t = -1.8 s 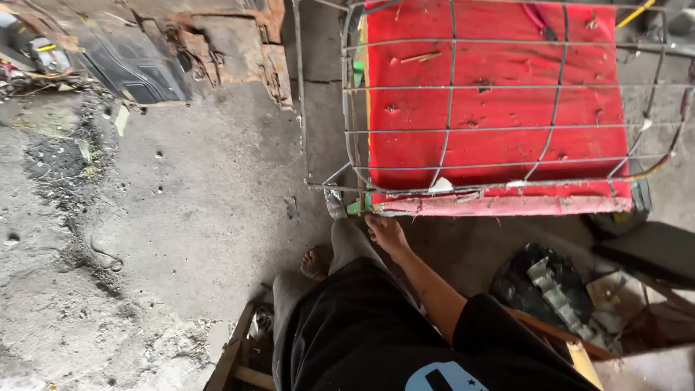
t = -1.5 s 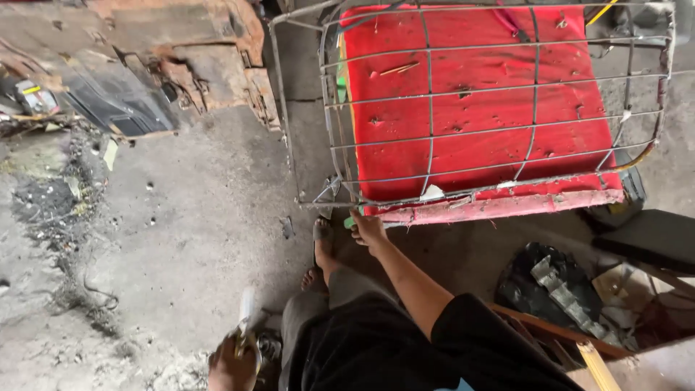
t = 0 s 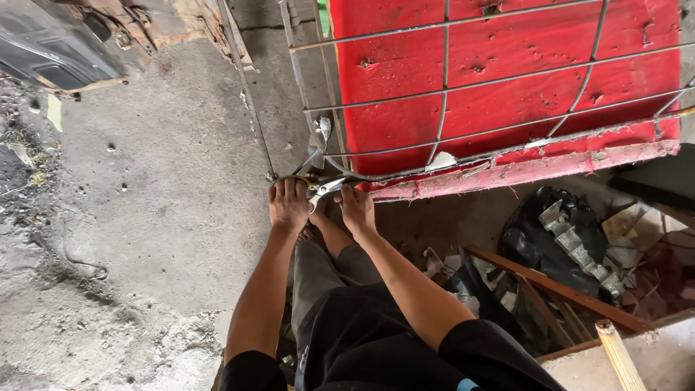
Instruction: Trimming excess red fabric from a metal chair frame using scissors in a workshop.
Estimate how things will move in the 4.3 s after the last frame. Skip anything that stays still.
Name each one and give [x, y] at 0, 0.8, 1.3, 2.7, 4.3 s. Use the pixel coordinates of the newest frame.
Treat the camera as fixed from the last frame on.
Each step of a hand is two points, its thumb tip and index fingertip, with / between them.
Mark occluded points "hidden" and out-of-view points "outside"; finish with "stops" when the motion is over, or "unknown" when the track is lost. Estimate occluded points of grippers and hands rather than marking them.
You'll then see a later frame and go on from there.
gold-handled scissors: [323, 191] [326, 194] [323, 196] [330, 196] [272, 309]
metal wire chair frame: [500, 38] [498, 41] [494, 48] [503, 42] [522, 38]
left hand: [303, 199]/[302, 188] [305, 206]/[308, 191] [305, 205]/[302, 193] [307, 202]/[310, 195] [278, 322]/[260, 310]
right hand: [343, 190]/[334, 202] [346, 193]/[348, 208] [345, 188]/[340, 206] [351, 210]/[356, 229] [418, 175]/[427, 184]

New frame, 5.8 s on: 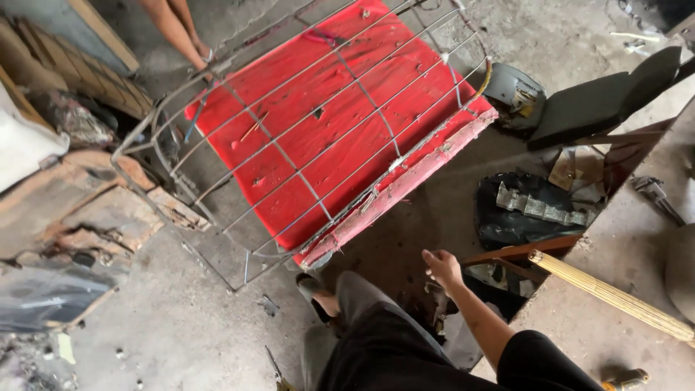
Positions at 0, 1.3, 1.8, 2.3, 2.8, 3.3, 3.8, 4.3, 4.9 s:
gold-handled scissors: hidden hidden [288, 278] [287, 261] [305, 278] [357, 227] [562, 157] [594, 163] [615, 64]
metal wire chair frame: [309, 136] [313, 108] [312, 118] [311, 112] [309, 109] [309, 109] [309, 109] [309, 109] [349, 76]
right hand: [424, 251]/[428, 258] [391, 165]/[393, 165] [377, 185]/[379, 181] [383, 170]/[385, 177] [462, 239]/[473, 239] [486, 204]/[484, 206] [564, 149]/[552, 147] [598, 151]/[588, 153] [613, 59]/[611, 69]

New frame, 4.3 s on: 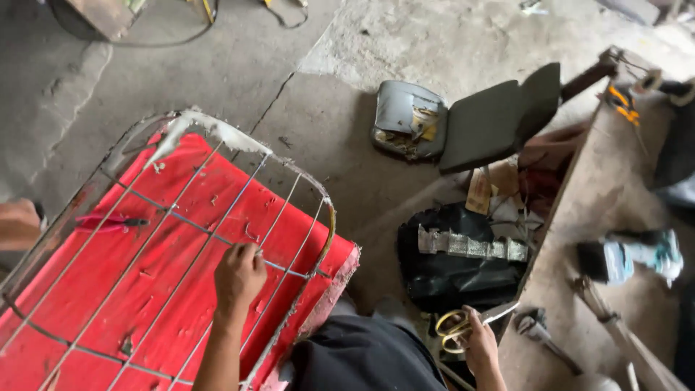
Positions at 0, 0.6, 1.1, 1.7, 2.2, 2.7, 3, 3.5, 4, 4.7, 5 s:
gold-handled scissors: [469, 324] [480, 163] [456, 89] [378, 48] [319, 141] [311, 172] [310, 167] [292, 127] [282, 127] [299, 135] [305, 136]
metal wire chair frame: [136, 310] [140, 312] [149, 301] [270, 200] [270, 200] [216, 231] [210, 230] [176, 214] [170, 219] [199, 231] [205, 240]
left hand: [258, 254]/[256, 256] [333, 200]/[330, 206] [325, 197]/[328, 203] [415, 260]/[420, 284] [350, 140]/[343, 154] [327, 154]/[332, 164] [324, 144]/[331, 154] [295, 100]/[304, 109] [282, 100]/[293, 108] [306, 109]/[312, 118] [312, 109]/[317, 119]
right hand: [471, 307]/[463, 303] [476, 157]/[477, 168] [446, 81]/[448, 87] [370, 42]/[369, 54] [319, 147]/[323, 147] [266, 148]/[254, 159] [252, 146]/[246, 167] [253, 156]/[255, 164] [248, 161]/[256, 168] [258, 156]/[248, 155] [256, 160]/[252, 160]

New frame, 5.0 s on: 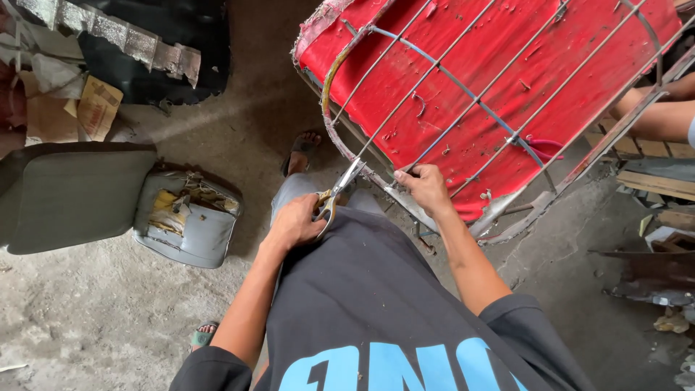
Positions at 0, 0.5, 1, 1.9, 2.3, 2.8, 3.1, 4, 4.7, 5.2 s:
gold-handled scissors: [335, 194] [336, 208] [363, 225] [378, 208] [380, 206] [357, 213] [331, 205] [329, 204] stops
metal wire chair frame: [516, 49] [518, 61] [520, 84] [561, 105] [559, 107] [556, 105] [543, 100] [539, 102] [533, 95] [534, 92]
left hand: [322, 223]/[316, 212] [333, 235]/[325, 230] [359, 252]/[347, 258] [384, 230]/[376, 233] [375, 228]/[365, 223] [345, 241]/[333, 233] [332, 234]/[317, 232] [323, 236]/[313, 230] stops
right hand: [394, 174]/[398, 175] [400, 190]/[401, 187] [402, 194]/[403, 192] [407, 192]/[407, 200] [407, 194]/[408, 202] [399, 193]/[405, 179] [398, 184]/[395, 178] [398, 189]/[395, 184] stops

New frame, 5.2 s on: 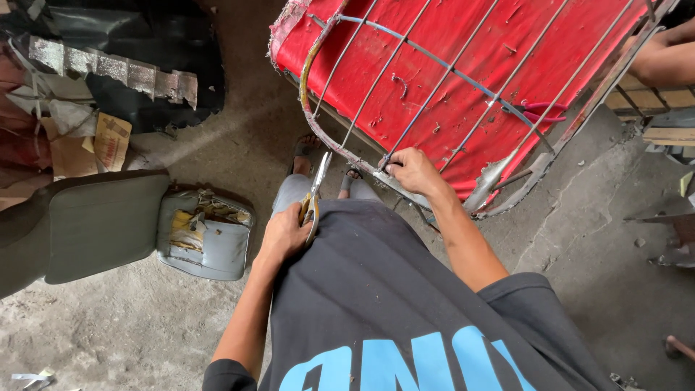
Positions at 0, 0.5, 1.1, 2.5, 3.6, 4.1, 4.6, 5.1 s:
gold-handled scissors: [315, 192] [315, 190] [340, 192] [374, 182] [370, 186] [372, 183] stops
metal wire chair frame: [486, 41] [488, 44] [484, 49] [473, 52] [475, 59] [486, 46] stops
left hand: [314, 225]/[304, 222] [312, 220]/[302, 217] [328, 223]/[317, 214] [378, 216]/[358, 201] [358, 202]/[351, 193] [361, 211]/[354, 196] [366, 201]/[361, 194] [360, 208]/[354, 195]
right hand: [385, 174]/[381, 170] [386, 170]/[382, 169] [384, 162]/[380, 160] [390, 167]/[395, 150] stops

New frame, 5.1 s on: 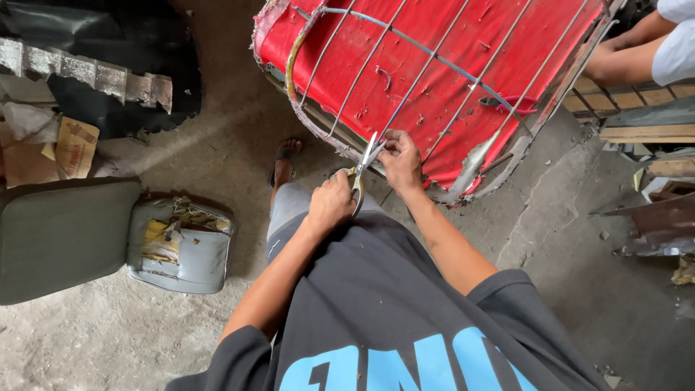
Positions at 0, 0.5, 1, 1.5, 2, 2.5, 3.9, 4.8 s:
gold-handled scissors: [361, 171] [362, 167] [326, 158] [323, 152] [345, 161] [337, 179] [355, 181] [359, 172]
metal wire chair frame: [465, 38] [464, 34] [462, 36] [459, 33] [433, 22] [459, 11] [510, 2] [514, 2]
left hand: [350, 199]/[344, 186] [353, 190]/[345, 183] [342, 180]/[332, 167] [338, 174]/[327, 160] [347, 186]/[332, 178] [335, 208]/[333, 200] [352, 209]/[344, 198] [358, 193]/[344, 189]
right hand: [381, 154]/[384, 135] [380, 153]/[382, 134] [383, 144]/[386, 134] [372, 150]/[372, 140] [375, 133]/[383, 134] [372, 137]/[372, 136] [378, 147]/[374, 146] [379, 147]/[373, 149]

